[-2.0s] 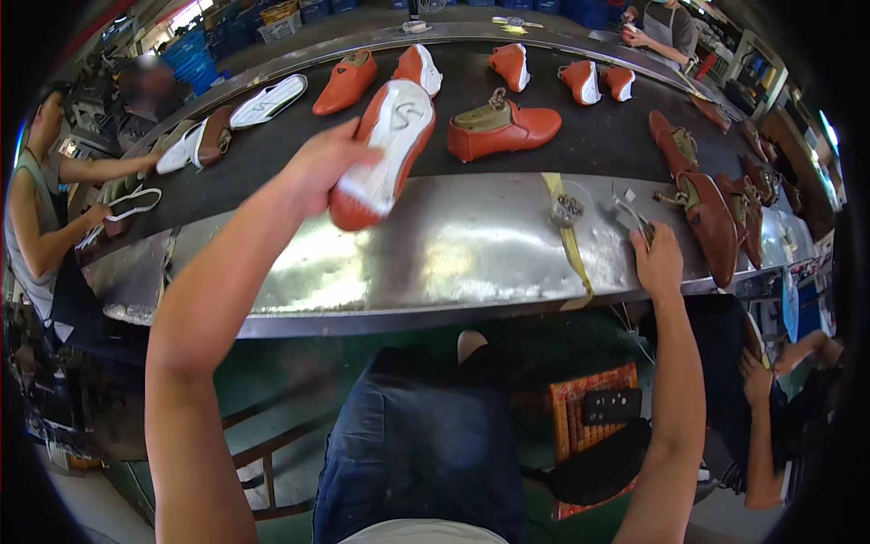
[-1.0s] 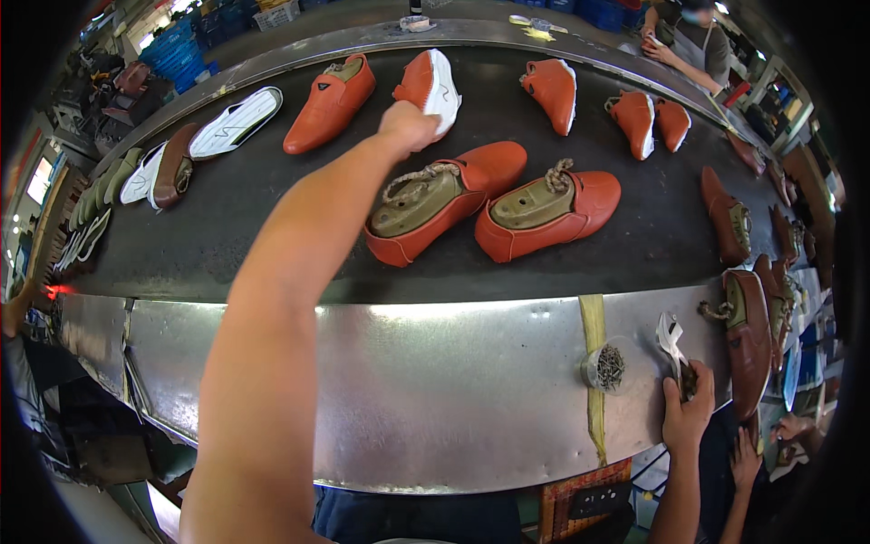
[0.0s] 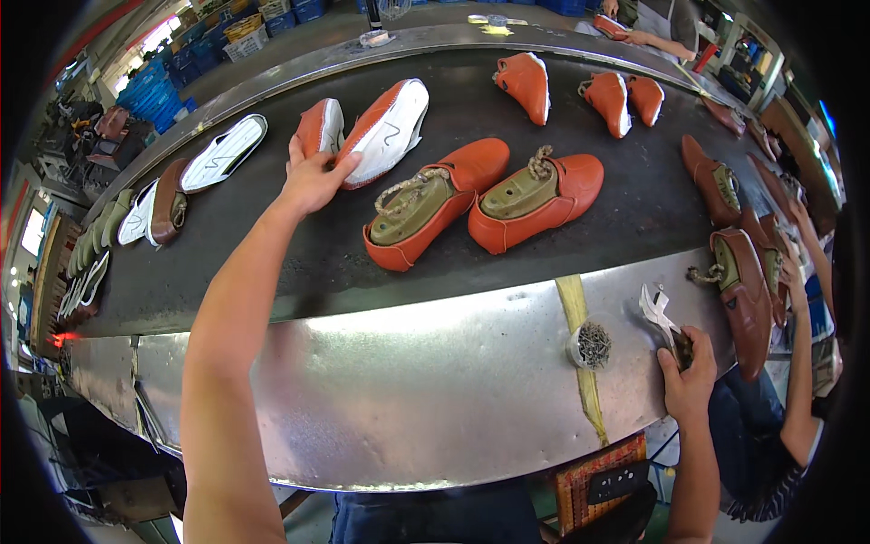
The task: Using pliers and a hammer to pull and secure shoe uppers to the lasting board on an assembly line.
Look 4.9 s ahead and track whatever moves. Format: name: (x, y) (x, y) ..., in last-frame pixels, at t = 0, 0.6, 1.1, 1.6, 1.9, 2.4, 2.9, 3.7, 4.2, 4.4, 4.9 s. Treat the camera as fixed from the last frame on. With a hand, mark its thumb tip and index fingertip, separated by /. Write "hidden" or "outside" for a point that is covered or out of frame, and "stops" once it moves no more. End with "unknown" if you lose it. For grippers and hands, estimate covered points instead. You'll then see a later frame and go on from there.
metal lasting pliers: (665, 324) (655, 316) (541, 503) outside outside outside outside outside outside outside outside
orange loafer on a last: (383, 132) (237, 331) (226, 403) (298, 526) outside outside outside outside outside outside outside
orange loafer on a last: (319, 132) (188, 315) (179, 428) stops
left hand: (348, 157)/(325, 156) (188, 380)/(175, 349) (234, 428)/(204, 377) (274, 540)/(254, 481) outside outside outside outside/(342, 542) outside outside outside
right hand: (666, 353)/(684, 334) (660, 344)/(680, 324) (535, 517)/(529, 514) outside outside outside outside outside outside outside outside

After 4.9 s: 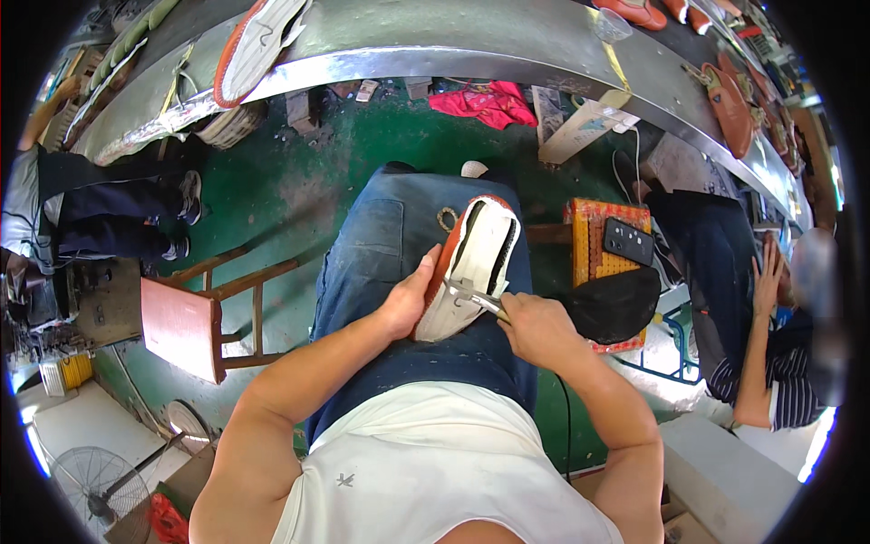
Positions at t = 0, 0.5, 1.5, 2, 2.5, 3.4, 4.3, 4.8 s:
metal lasting pliers: (480, 299) (488, 272) (495, 272) (536, 284) (501, 275) (492, 265) (484, 251) (472, 300)
left hand: (439, 264)/(445, 249) (447, 269)/(446, 238) (440, 319)/(433, 250) (483, 234)/(466, 200) (456, 264)/(454, 259) (457, 247)/(452, 217) (461, 260)/(455, 228) (470, 257)/(470, 243)
right hand: (505, 326)/(508, 304) (508, 303)/(515, 283) (506, 304)/(507, 313) (525, 319)/(522, 305) (516, 309)/(523, 300) (485, 296)/(482, 298) (498, 277)/(507, 286) (489, 327)/(505, 317)

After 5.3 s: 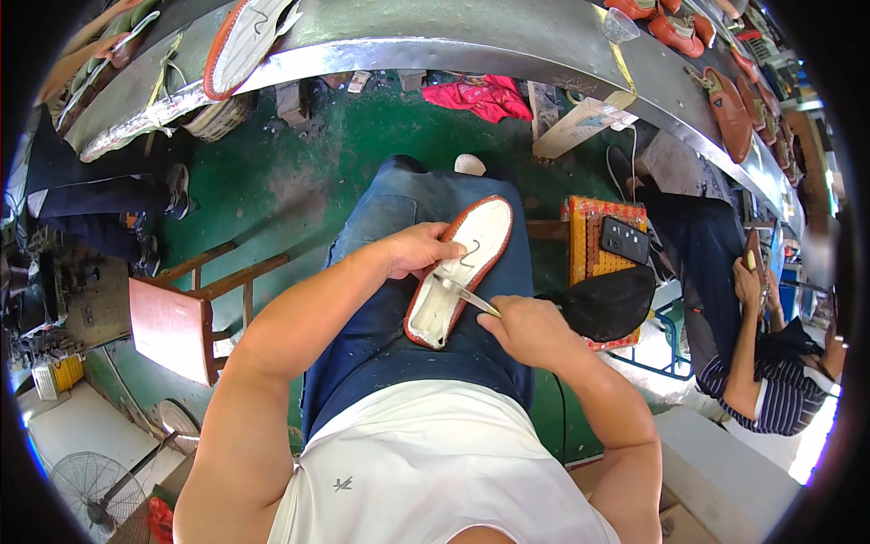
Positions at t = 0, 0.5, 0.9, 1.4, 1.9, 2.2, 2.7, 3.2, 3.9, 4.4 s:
metal lasting pliers: (466, 294) (464, 293) (478, 314) (476, 319) (490, 338) (477, 294) (520, 280) (512, 255) (514, 259) (509, 265)
orange loafer on a last: (458, 272) (457, 271) (464, 274) (467, 272) (466, 272) (464, 272) (452, 220) outside outside outside
orange loafer on a last: (249, 41) (249, 41) (249, 41) (249, 41) (249, 41) (249, 41) (249, 41) (249, 41) (261, 38) (385, 254)
left hand: (467, 249)/(467, 243) (466, 250)/(464, 243) (466, 268)/(466, 237) (466, 272)/(458, 235) (449, 309)/(434, 259) (448, 310)/(435, 254) (413, 251)/(419, 201) outside outside (375, 232)/(360, 152)
right hand: (481, 322)/(500, 318) (479, 320)/(497, 314) (489, 340)/(501, 335) (487, 351)/(502, 340) (504, 364)/(506, 350) (490, 319)/(494, 311) (524, 289)/(508, 301) (525, 265)/(504, 282) (524, 266)/(502, 281) (497, 301)/(496, 291)

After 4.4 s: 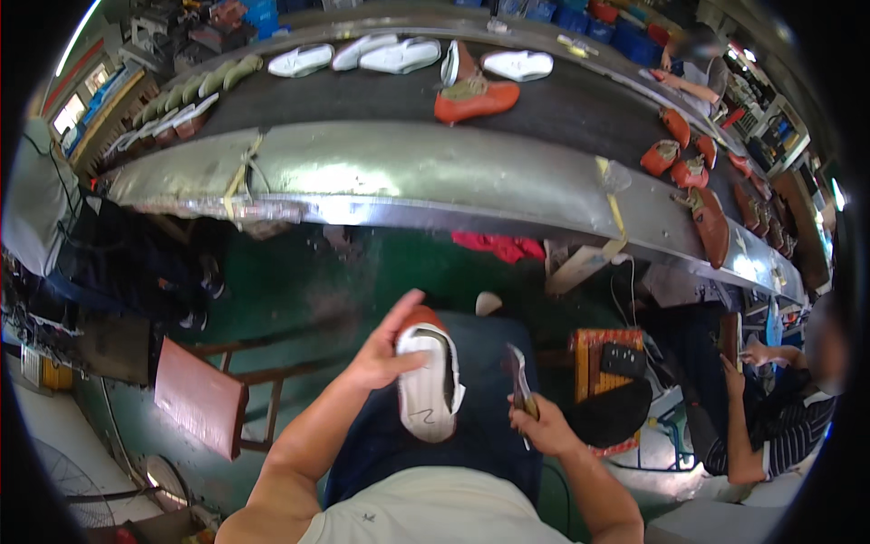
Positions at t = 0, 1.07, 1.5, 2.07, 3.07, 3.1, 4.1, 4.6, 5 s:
metal lasting pliers: (522, 386) (468, 370) (471, 364) (492, 368) (532, 377) (530, 379) (505, 384) stops
orange loafer on a last: (428, 374) (436, 388) (440, 384) (458, 378) (473, 383) (471, 382) (466, 393) stops
left hand: (425, 357)/(417, 295) (421, 360)/(437, 320) (415, 368)/(433, 309) (446, 378)/(439, 323) (496, 341)/(489, 317) (499, 339)/(495, 320) (474, 382)/(493, 328) (474, 389)/(490, 327) (473, 385)/(486, 324)
right hand: (512, 414)/(511, 408) (467, 387)/(471, 374) (471, 388)/(475, 374) (500, 397)/(501, 374) (528, 401)/(528, 398) (527, 405)/(528, 403) (518, 412)/(525, 385) (523, 416)/(532, 384) (530, 411)/(538, 376)

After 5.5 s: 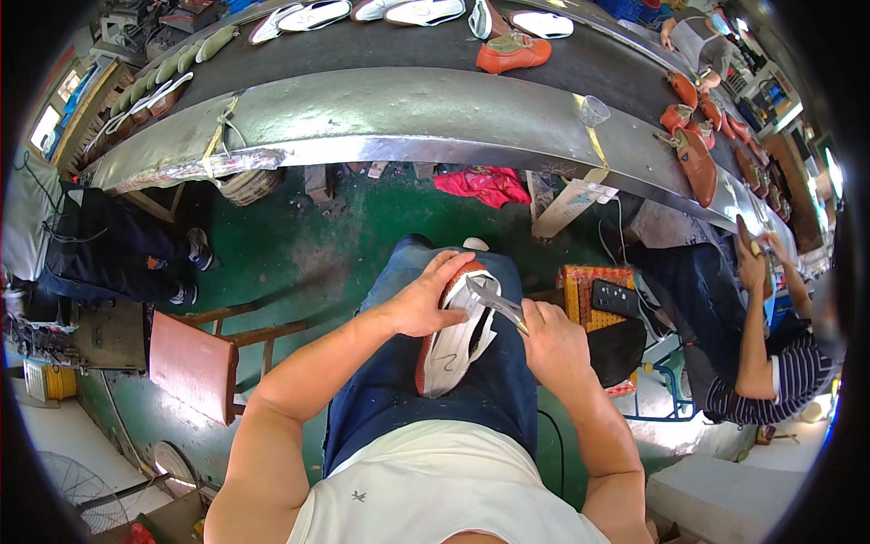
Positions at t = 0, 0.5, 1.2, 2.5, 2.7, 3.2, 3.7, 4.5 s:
metal lasting pliers: (500, 306) (481, 322) (461, 315) (528, 347) (500, 352) (487, 348) (518, 324) (508, 325)
orange loafer on a last: (455, 330) (437, 326) (430, 326) (479, 327) (487, 331) (478, 321) stops
left hand: (463, 319)/(472, 254) (433, 290)/(436, 256) (423, 284)/(423, 261) (451, 358)/(467, 309) (456, 361)/(465, 313) (446, 306)/(451, 306) (471, 334)/(480, 302) (454, 362)/(448, 307)
right hand: (520, 333)/(524, 308) (479, 352)/(476, 344) (478, 342)/(480, 326) (526, 377)/(530, 367) (515, 376)/(517, 347) (494, 373)/(497, 359) (523, 343)/(528, 342) (513, 351)/(513, 357)

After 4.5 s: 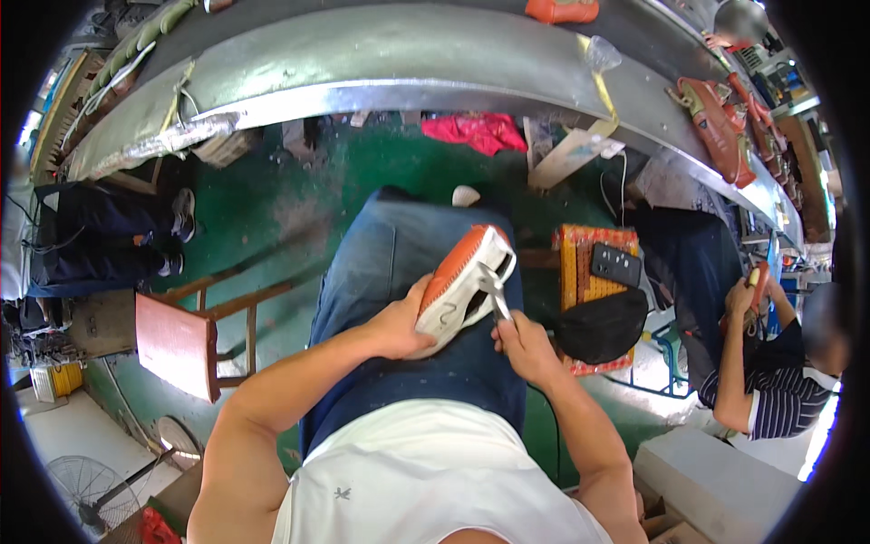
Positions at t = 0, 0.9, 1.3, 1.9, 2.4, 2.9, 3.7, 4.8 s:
metal lasting pliers: (496, 295) (493, 309) (474, 295) (468, 291) (487, 289) (476, 290) (507, 272) (464, 356)
orange loafer on a last: (461, 290) (454, 298) (450, 297) (454, 300) (458, 302) (447, 280) (437, 284) (450, 298)
left hand: (434, 337)/(428, 274) (433, 257)/(454, 266) (430, 259)/(454, 268) (438, 246)/(465, 270) (439, 254)/(461, 271) (436, 250)/(452, 255) (454, 264)/(442, 258) (462, 302)/(444, 261)
right hand: (501, 327)/(501, 330) (506, 340)/(509, 307) (489, 323)/(494, 317) (487, 319)/(493, 316) (499, 319)/(508, 322) (478, 308)/(485, 303) (511, 288)/(506, 298) (484, 375)/(499, 361)

